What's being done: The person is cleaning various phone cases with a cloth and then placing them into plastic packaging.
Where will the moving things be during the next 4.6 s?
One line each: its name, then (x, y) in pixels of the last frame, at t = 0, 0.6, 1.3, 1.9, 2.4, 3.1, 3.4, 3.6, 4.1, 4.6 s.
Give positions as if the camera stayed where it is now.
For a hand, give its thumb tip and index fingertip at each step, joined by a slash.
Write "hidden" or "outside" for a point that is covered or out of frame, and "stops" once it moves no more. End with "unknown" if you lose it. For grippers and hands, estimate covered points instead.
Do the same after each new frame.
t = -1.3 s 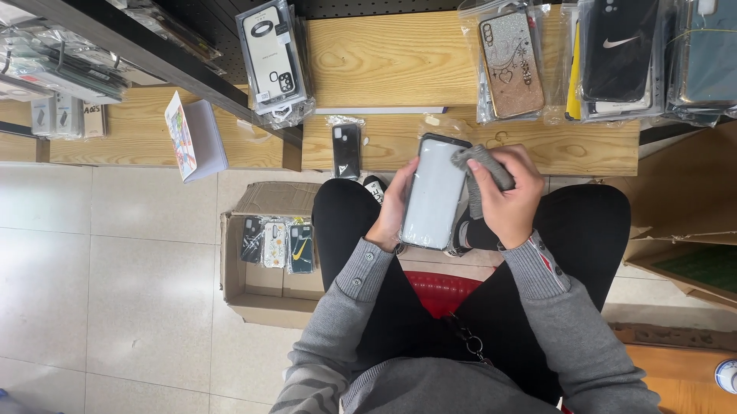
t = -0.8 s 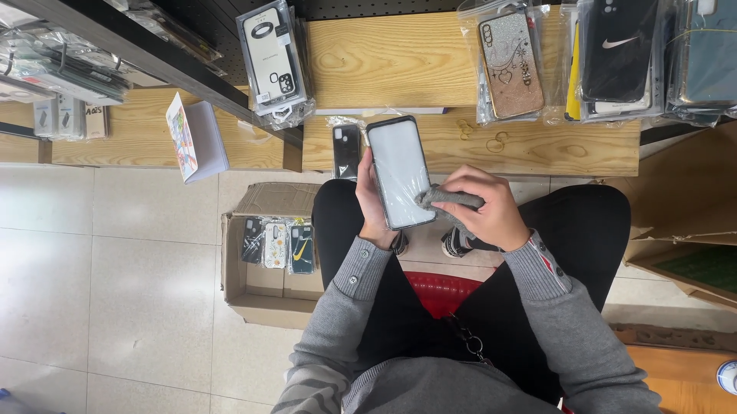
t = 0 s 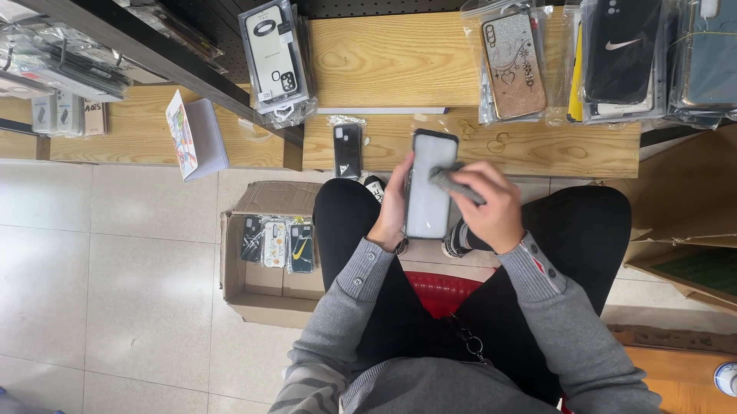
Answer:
phone case with yellow print in clear sleeve: (431, 185) (447, 208) (357, 169) (335, 183) (345, 148) stops
gray cleaning cloth: (456, 185) (482, 172) (502, 167) (488, 174) (486, 170) (485, 174) (485, 173) (489, 173) (481, 197) (497, 169)
white phone case with black ring in clear box: (273, 54) (273, 54) (273, 54) (273, 54) (273, 54) (273, 54) (269, 51) (279, 44) (419, 148) (414, 142)
left hand: (412, 150)/(435, 153) (457, 164)/(464, 167) (314, 145)/(367, 127) (344, 165)/(318, 156) (346, 144)/(323, 137) (303, 74)/(242, 81) (301, 82)/(236, 61) (283, 64)/(249, 42) (410, 109)/(393, 70) (357, 114)/(400, 93)
right hand: (450, 185)/(451, 179) (475, 161)/(476, 158) (502, 148)/(504, 149) (479, 152)/(485, 154) (479, 149)/(484, 151) (478, 155)/(483, 156) (479, 154)/(482, 156) (484, 152)/(486, 154) (457, 177)/(456, 193) (500, 149)/(518, 123)

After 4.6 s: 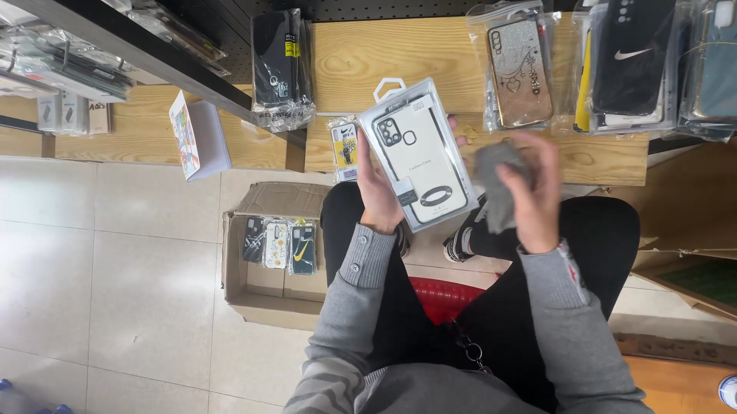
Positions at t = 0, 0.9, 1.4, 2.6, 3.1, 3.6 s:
gray cleaning cloth: (501, 182) (504, 177) (431, 213) (436, 207) (502, 170) (439, 203)
white phone case with black ring in clear box: (417, 155) (458, 202) (440, 180) (449, 182) (458, 198) (426, 167)
left hand: (358, 125)/(403, 103) (450, 156)/(486, 176) (414, 131)/(472, 150) (424, 143)/(468, 154) (447, 147)/(485, 175) (384, 133)/(444, 122)
right hand: (504, 161)/(524, 136) (498, 171)/(499, 162) (435, 215)/(425, 209) (441, 215)/(429, 206) (496, 168)/(493, 160) (440, 208)/(433, 199)

